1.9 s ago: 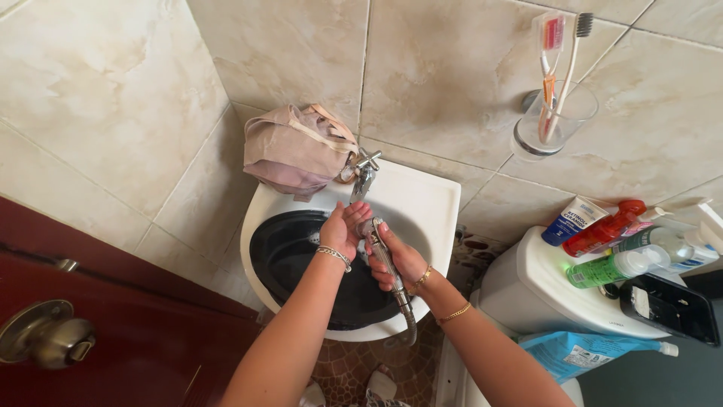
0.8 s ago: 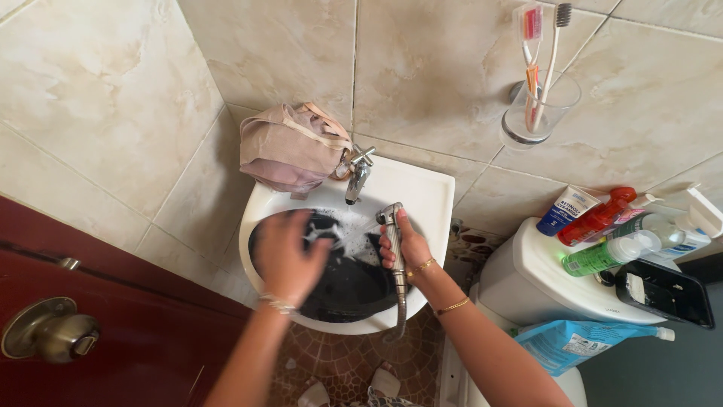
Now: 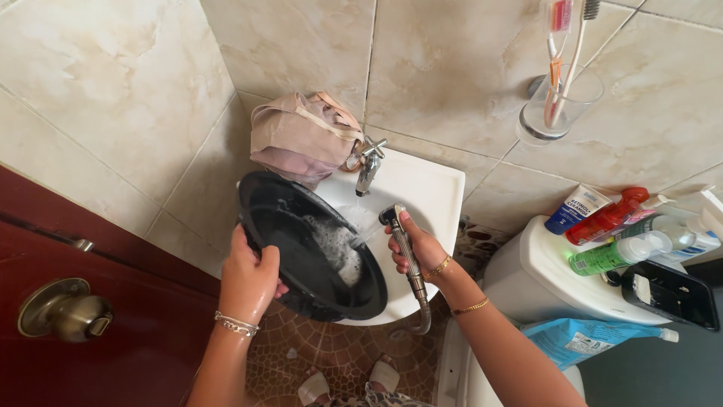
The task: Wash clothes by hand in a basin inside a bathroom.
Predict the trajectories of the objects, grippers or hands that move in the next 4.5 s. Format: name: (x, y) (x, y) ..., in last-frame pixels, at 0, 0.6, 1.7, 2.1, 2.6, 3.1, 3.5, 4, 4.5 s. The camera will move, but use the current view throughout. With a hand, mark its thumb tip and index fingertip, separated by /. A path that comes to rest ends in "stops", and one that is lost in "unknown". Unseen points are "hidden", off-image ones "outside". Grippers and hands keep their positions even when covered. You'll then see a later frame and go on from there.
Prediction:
black plastic basin: (310, 249) (275, 255) (305, 250) (299, 237) (280, 188) (218, 246) (308, 296) (338, 259) (346, 255)
chrome bidet sprayer: (402, 240) (348, 223) (370, 199) (378, 201) (363, 240) (442, 230) (446, 232) (478, 244) (490, 240)
left hand: (271, 245)/(258, 225) (241, 262)/(210, 231) (285, 278)/(268, 234) (267, 273)/(255, 231) (235, 272)/(217, 239) (146, 321)/(122, 288) (239, 361)/(218, 336) (293, 323)/(276, 309) (301, 306)/(279, 301)
right hand: (405, 211)/(387, 235) (349, 198)/(332, 220) (380, 172)/(350, 191) (381, 175)/(360, 195) (369, 216)/(345, 241) (450, 204)/(429, 223) (455, 208)/(435, 227) (491, 220)/(465, 237) (496, 218)/(472, 235)

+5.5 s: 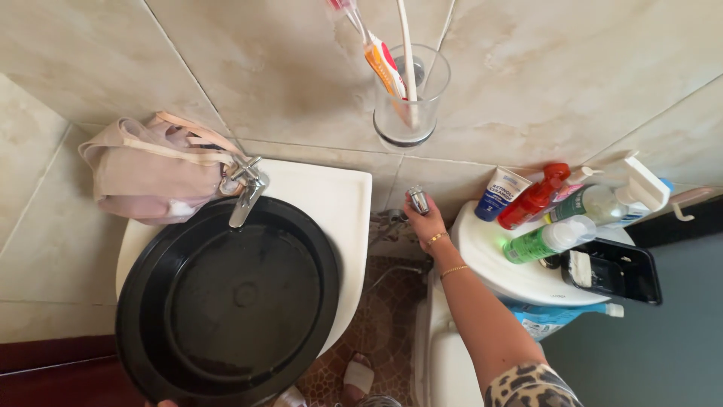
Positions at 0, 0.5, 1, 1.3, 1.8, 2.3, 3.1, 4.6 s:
black plastic basin: hidden hidden (245, 308) (248, 300) (225, 304) (225, 304) (225, 304) (277, 315)
chrome bidet sprayer: (418, 202) (407, 209) (408, 210) (396, 207) stops
chrome cross tap handle: (245, 168) (245, 168) (245, 168) (245, 168) (259, 156) (280, 158) (268, 167) (268, 167)
right hand: (404, 206)/(407, 196) (396, 217)/(398, 205) (399, 217)/(413, 205) (398, 201)/(406, 203) (246, 159)/(283, 165) (303, 178)/(298, 167) (294, 216)/(284, 215) (299, 213)/(281, 217)

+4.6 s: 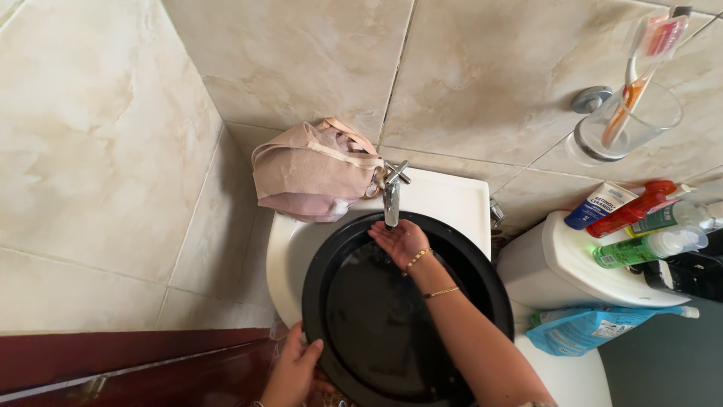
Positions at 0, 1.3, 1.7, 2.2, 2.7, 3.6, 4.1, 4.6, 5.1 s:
black plastic basin: (401, 314) (455, 366) (452, 360) (447, 360) (440, 353) (415, 355) (453, 351) (523, 339) (464, 327)
left hand: (317, 340)/(313, 321) (348, 375)/(351, 352) (344, 368)/(346, 343) (344, 362)/(345, 343) (340, 367)/(337, 349) (320, 355)/(323, 338) (342, 374)/(361, 372) (431, 375)/(451, 380) (366, 365)/(367, 344)
right hand: (398, 220)/(380, 223) (392, 214)/(382, 218) (362, 220)/(350, 219) (376, 206)/(363, 212) (406, 235)/(395, 232) (418, 218)/(415, 213) (553, 274)/(535, 276) (534, 304)/(534, 306) (569, 311)/(566, 270)

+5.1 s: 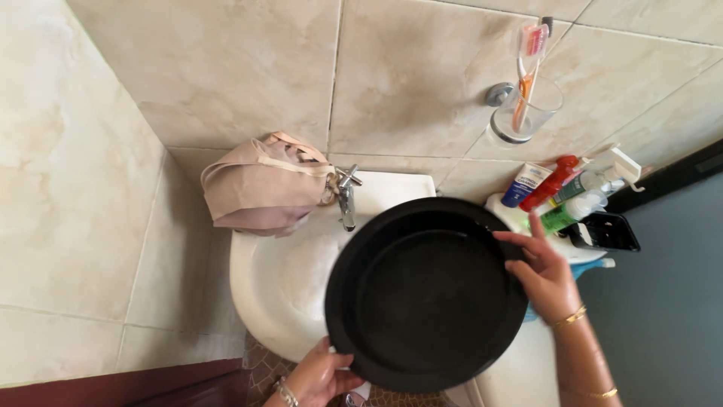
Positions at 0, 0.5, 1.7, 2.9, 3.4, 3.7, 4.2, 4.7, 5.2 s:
black plastic basin: (427, 294) (360, 302) (349, 290) (370, 271) (370, 271) (370, 271) hidden hidden hidden
green bottle with clear cap: (567, 214) (567, 214) (567, 214) (567, 214) (567, 214) (567, 214) (567, 214) (547, 217) (579, 241)
left hand: (349, 357)/(347, 338) (295, 351)/(284, 330) (265, 310)/(236, 288) (332, 275)/(320, 247) (387, 278)/(387, 259) (450, 253)/(444, 231) (500, 190)/(490, 172) (537, 190)/(545, 163) (551, 182)/(565, 158)
right hand: (510, 266)/(503, 232) (442, 292)/(443, 271) (428, 287)/(435, 273) (447, 295)/(460, 278) (504, 323)/(520, 309) (539, 287)/(552, 272) (556, 228)/(582, 208) (524, 224)/(538, 213) (554, 250)/(567, 237)

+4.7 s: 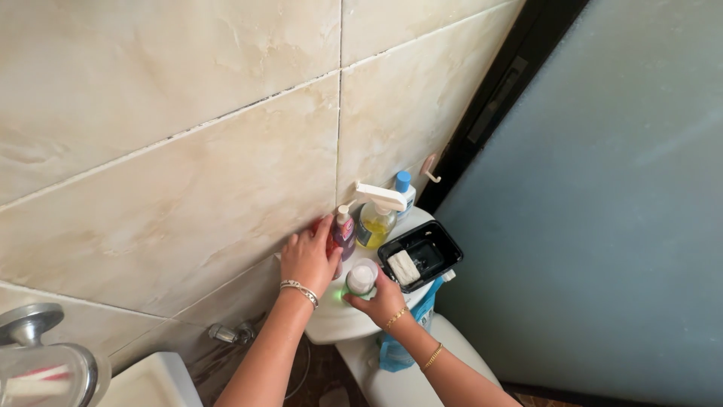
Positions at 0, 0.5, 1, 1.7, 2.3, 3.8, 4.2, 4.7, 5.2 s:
green bottle with clear cap: (360, 283) (398, 306) (431, 313) (449, 322) (449, 328) (371, 287) (342, 271) (323, 253) (323, 253)
red pump bottle: (334, 249) (334, 249) (334, 249) (334, 249) (343, 261) (347, 242) stops
purple pump bottle: (345, 233) (353, 233) (357, 241) (362, 243) (364, 234) stops
left hand: (339, 250)/(329, 215) (344, 236)/(344, 199) (352, 218)/(352, 213) (357, 219)/(357, 217) (352, 232)/(359, 205) (307, 271)/(300, 256) (302, 269)/(295, 262) (323, 268)/(304, 259) (325, 283)/(316, 289)
right hand: (345, 299)/(360, 267) (384, 323)/(395, 289) (416, 328)/(429, 297) (432, 336)/(445, 307) (432, 343)/(443, 312) (359, 303)/(371, 273) (330, 288)/(348, 257) (334, 273)/(345, 251) (339, 286)/(346, 265)

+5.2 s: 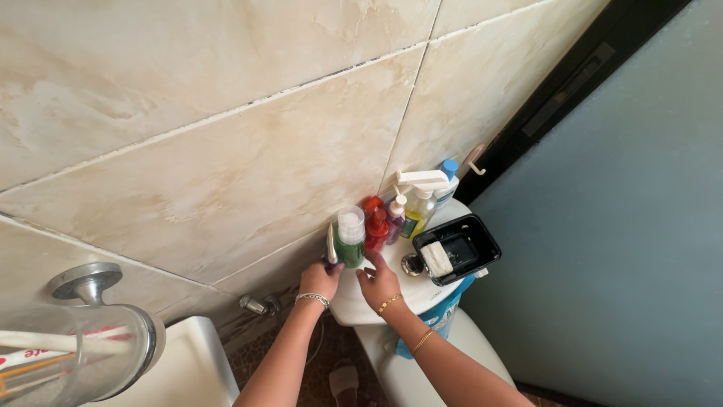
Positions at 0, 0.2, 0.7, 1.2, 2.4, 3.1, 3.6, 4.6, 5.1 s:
left hand: (343, 265)/(333, 270) (341, 266)/(332, 271) (336, 270)/(322, 257) (336, 296)/(328, 285) outside outside outside outside outside
right hand: (359, 272)/(367, 251) (354, 273)/(366, 255) (343, 291)/(351, 262) (363, 325)/(370, 302) outside outside outside outside outside

